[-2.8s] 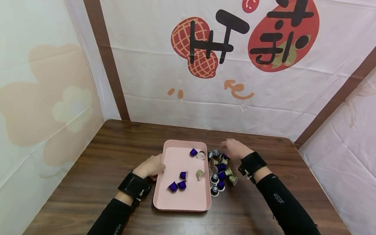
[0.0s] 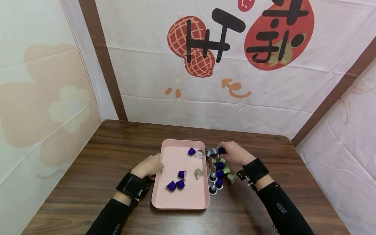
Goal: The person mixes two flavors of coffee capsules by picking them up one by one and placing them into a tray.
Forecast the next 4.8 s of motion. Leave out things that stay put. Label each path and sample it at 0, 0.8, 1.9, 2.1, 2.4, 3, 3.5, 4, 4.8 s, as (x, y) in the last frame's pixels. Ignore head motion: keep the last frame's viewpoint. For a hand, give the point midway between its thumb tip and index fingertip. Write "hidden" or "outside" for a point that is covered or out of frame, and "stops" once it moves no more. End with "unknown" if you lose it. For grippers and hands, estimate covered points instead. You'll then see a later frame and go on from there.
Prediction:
blue coffee capsule: (222, 151) (202, 159) (191, 158) stops
green coffee capsule: (231, 178) (231, 178) (231, 178) (231, 178) (231, 178) (231, 178) (232, 176) (237, 176) (227, 163)
right hand: (211, 152) (190, 160) (181, 160) (187, 157) (199, 156) (217, 169) (223, 177) (226, 177) (215, 164)

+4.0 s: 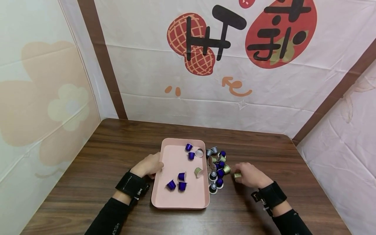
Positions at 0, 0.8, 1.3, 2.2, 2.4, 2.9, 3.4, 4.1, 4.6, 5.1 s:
green coffee capsule: (237, 176) (227, 163) (209, 159) (191, 162) stops
right hand: (226, 176) (215, 163) (197, 160) (180, 163) (178, 164) (188, 159) (210, 160) (219, 166) stops

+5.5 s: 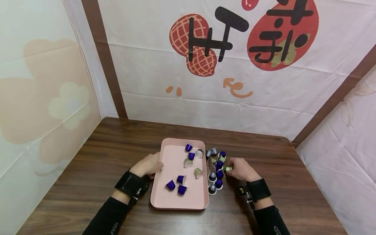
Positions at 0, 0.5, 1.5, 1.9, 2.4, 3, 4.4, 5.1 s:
green coffee capsule: (229, 168) (230, 169) (203, 168) (192, 168) (181, 168) (165, 163) stops
blue coffee capsule: (220, 174) (220, 174) (220, 174) (220, 174) (220, 174) (220, 174) (222, 177) (229, 176)
right hand: (219, 170) (219, 168) (192, 170) (182, 169) (172, 168) (191, 159) (215, 175) (219, 178)

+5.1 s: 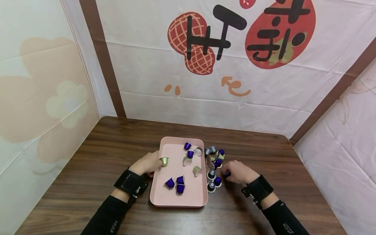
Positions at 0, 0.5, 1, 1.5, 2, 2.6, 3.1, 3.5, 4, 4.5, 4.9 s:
blue coffee capsule: (227, 174) (227, 167) (219, 162) (206, 163) (193, 166) (187, 166) (193, 177) stops
right hand: (217, 176) (215, 170) (207, 165) (194, 166) (182, 167) (176, 168) (180, 164) (197, 157) (211, 151) (215, 152) (216, 156)

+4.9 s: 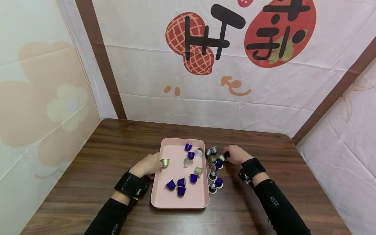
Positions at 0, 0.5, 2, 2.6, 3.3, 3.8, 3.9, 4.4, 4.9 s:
blue coffee capsule: (226, 155) (230, 154) (186, 165) (180, 170) (178, 174) stops
right hand: (217, 156) (220, 155) (177, 166) (172, 167) (186, 160) (208, 155) (212, 156) (215, 159) (216, 162)

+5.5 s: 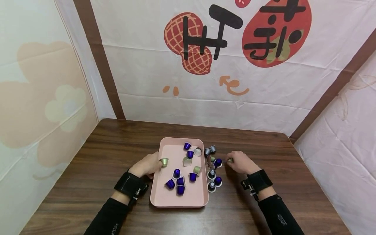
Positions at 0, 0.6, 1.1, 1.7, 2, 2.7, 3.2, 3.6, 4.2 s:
green coffee capsule: (230, 160) (225, 163) (213, 171) (198, 181) (191, 186) (190, 201) stops
right hand: (219, 162) (213, 164) (200, 174) (187, 186) (182, 188) (198, 171) (210, 162) stops

